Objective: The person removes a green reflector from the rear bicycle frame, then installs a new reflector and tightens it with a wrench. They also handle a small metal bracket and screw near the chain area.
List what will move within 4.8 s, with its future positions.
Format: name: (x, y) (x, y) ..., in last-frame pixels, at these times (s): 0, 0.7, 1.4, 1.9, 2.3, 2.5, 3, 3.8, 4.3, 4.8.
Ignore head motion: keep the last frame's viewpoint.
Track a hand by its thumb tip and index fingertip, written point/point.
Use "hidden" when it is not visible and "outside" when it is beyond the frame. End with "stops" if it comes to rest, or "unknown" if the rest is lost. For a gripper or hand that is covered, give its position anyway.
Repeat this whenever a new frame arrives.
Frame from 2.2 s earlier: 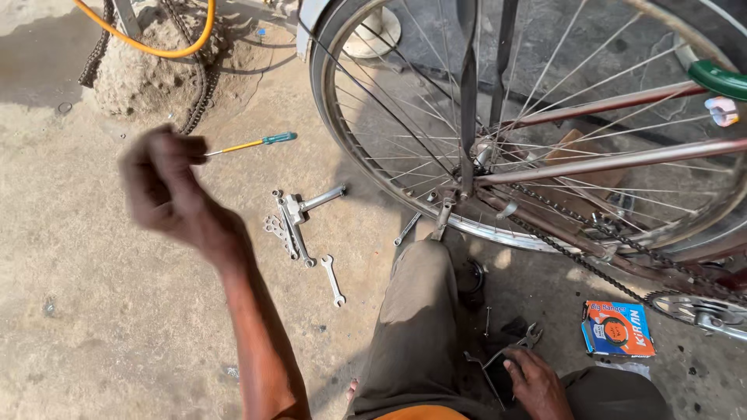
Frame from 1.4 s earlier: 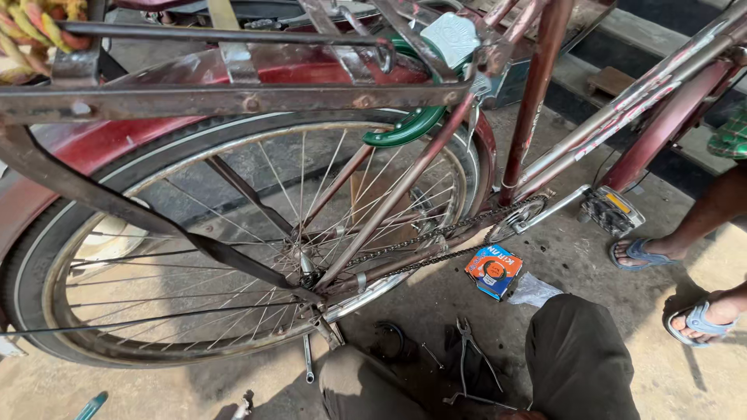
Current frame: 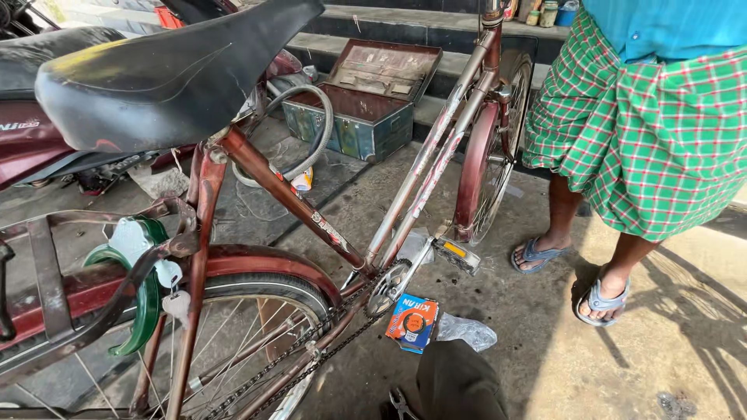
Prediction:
green ring lock with keys: (138, 280) (138, 280) (138, 280) (138, 280) (138, 280) (138, 280) (223, 213) (226, 213) (226, 216) (229, 224)
steel hammer: hidden (393, 383) (312, 198) (340, 196) (347, 300) (351, 295) (342, 285) (401, 320) (400, 368) (395, 361)
metal carrier rack with rope: (47, 280) (47, 280) outside outside outside stops
left hand: outside/(378, 396) (64, 317)/outside (95, 326)/(60, 261) (112, 314)/(78, 265) (124, 331)/(100, 255) (135, 234)/(124, 192) (200, 227)/(234, 173) (192, 224)/(231, 152) (205, 209)/(243, 160) (202, 200)/(209, 136)

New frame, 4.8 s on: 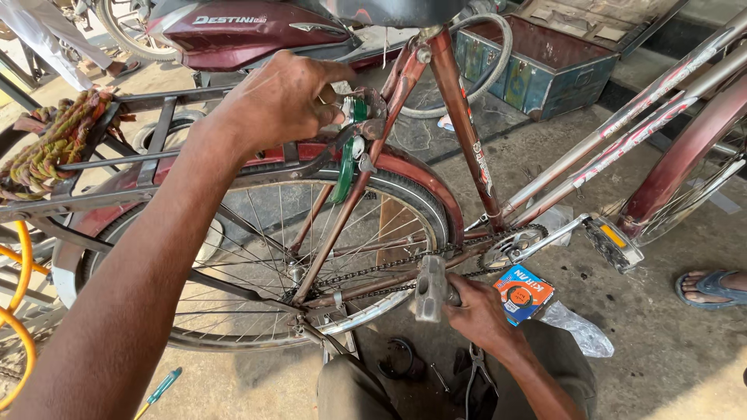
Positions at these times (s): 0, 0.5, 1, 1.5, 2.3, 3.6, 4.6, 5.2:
green ring lock with keys: (351, 140) (340, 145) (340, 145) (340, 145) (340, 145) (349, 133) (344, 121) (332, 117)
steel hammer: (438, 289) (395, 218) (402, 143) (409, 158) (395, 191) (436, 411) stops
metal carrier rack with rope: (181, 140) (186, 143) (179, 146) (178, 143) (176, 146) (190, 139) (184, 118) (177, 119)
left hand: (334, 117)/(350, 75) (274, 177)/(319, 125) (264, 176)/(305, 143) (276, 176)/(301, 136) (278, 176)/(292, 138) (352, 196)/(335, 165) (339, 179)/(323, 158) (323, 179)/(308, 156)
right hand: (447, 303)/(442, 275) (438, 184)/(406, 169) (450, 169)/(441, 142) (454, 163)/(448, 138) (437, 178)/(423, 156) (395, 227)/(388, 215) (373, 121)/(352, 75) (350, 115)/(345, 79)

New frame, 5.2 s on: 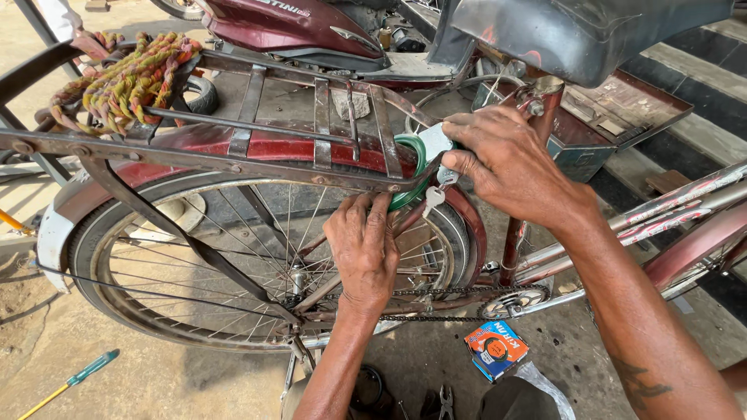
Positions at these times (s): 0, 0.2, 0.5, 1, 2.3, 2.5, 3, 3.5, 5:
green ring lock with keys: (420, 161) (420, 163) (415, 177) (358, 168) (353, 182) (362, 191) (375, 200) (386, 206) outside
metal carrier rack with rope: (257, 117) (260, 118) (251, 118) (227, 122) (241, 138) (242, 136) (262, 157) (261, 145) (337, 177)
left hand: (386, 218)/(384, 193) (389, 221)/(386, 196) (389, 232)/(381, 211) (317, 212)/(308, 198) (287, 192)/(279, 185) (293, 199)/(262, 185) (297, 162)/(279, 162) (284, 108)/(273, 152) (469, 211)/(475, 186)
right hand: (443, 166)/(444, 128) (446, 155)/(444, 122) (417, 130)/(424, 103) (391, 117)/(388, 106) (448, 203)/(449, 196) (425, 206)/(415, 178) (421, 219)/(417, 188) (421, 219)/(414, 200) (491, 209)/(470, 208)

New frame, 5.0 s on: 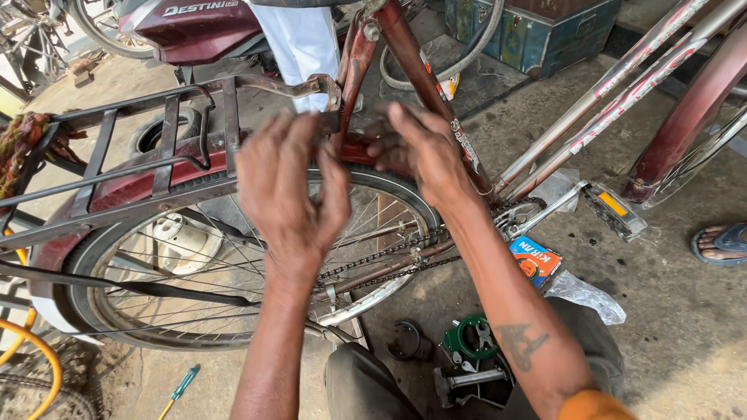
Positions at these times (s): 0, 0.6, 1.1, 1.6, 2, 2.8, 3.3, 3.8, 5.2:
metal carrier rack with rope: (146, 157) (155, 151) (167, 154) (165, 156) (162, 156) (163, 153) stops
small metal bracket with bolt: hidden (359, 113) (360, 119) (361, 112) (364, 111) (367, 112) (371, 107) (374, 106) (383, 104)
left hand: (324, 138)/(313, 112) (332, 86)/(333, 109) (379, 131)/(343, 98) (361, 135)/(337, 57) (360, 142)/(332, 57) (366, 136)/(337, 51) (363, 136)/(345, 46) (365, 142)/(348, 36) (343, 96)/(351, 92)
right hand: (395, 124)/(382, 130) (372, 107)/(365, 87) (368, 105)/(366, 90) (368, 105)/(359, 100) (377, 102)/(366, 100) (381, 99)/(373, 92) (385, 101)/(378, 101) (388, 101)/(383, 100) (398, 93)/(391, 91)

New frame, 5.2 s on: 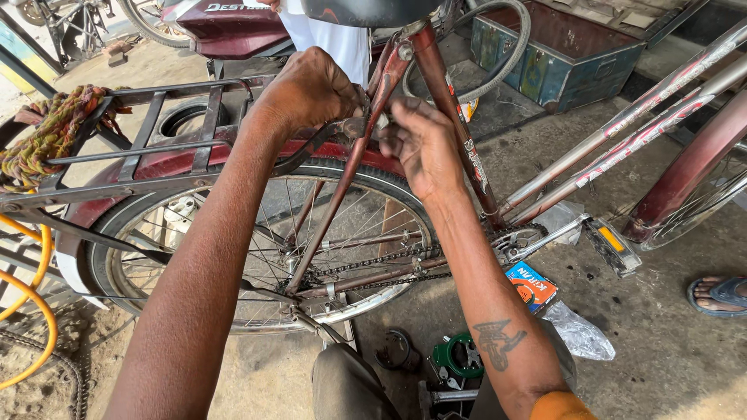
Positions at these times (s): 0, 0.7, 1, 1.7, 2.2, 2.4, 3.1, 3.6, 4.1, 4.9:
small metal bracket with bolt: (382, 121) (382, 124) (382, 122) (384, 121) (389, 120) (386, 123) (382, 127) (389, 118) (405, 182) (443, 309)
left hand: (347, 109)/(354, 107) (350, 112)/(359, 109) (357, 105)/(351, 109) (358, 105)/(349, 114) (366, 111)/(359, 116) (366, 108)/(349, 121) (365, 114)/(352, 118) (359, 110)/(348, 117) (323, 81)/(304, 98) (388, 300)/(406, 303)
right hand: (397, 113)/(391, 111) (407, 113)/(399, 111) (391, 114)/(384, 110) (384, 125)/(387, 106) (395, 122)/(394, 110) (391, 120)/(386, 108) (390, 117)/(395, 122) (394, 108)/(387, 100) (407, 172)/(402, 154) (443, 297)/(430, 301)

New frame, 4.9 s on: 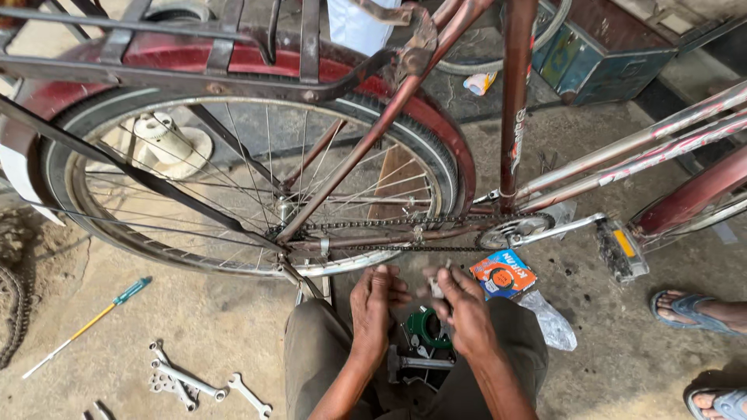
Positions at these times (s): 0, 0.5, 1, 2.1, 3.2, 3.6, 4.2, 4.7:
metal carrier rack with rope: (175, 35) hidden hidden hidden (168, 48) (164, 44) (176, 49) (193, 45)
small metal bracket with bolt: (437, 286) (381, 292) (400, 279) (425, 260) (477, 63) (460, 62) (448, 78) (445, 72)
left hand: (388, 271)/(402, 275) (358, 282)/(389, 284) (398, 291)/(390, 271) (411, 273)/(414, 266) (476, 23)/(484, 18) (413, 50)/(426, 44) (423, 59)/(439, 61) (412, 54)/(417, 52)
right hand: (439, 274)/(425, 276) (385, 289)/(377, 291) (412, 272)/(398, 270) (431, 267)/(439, 259) (483, 74)/(486, 64) (460, 71)/(459, 63) (457, 83)/(456, 78) (456, 70)/(457, 62)

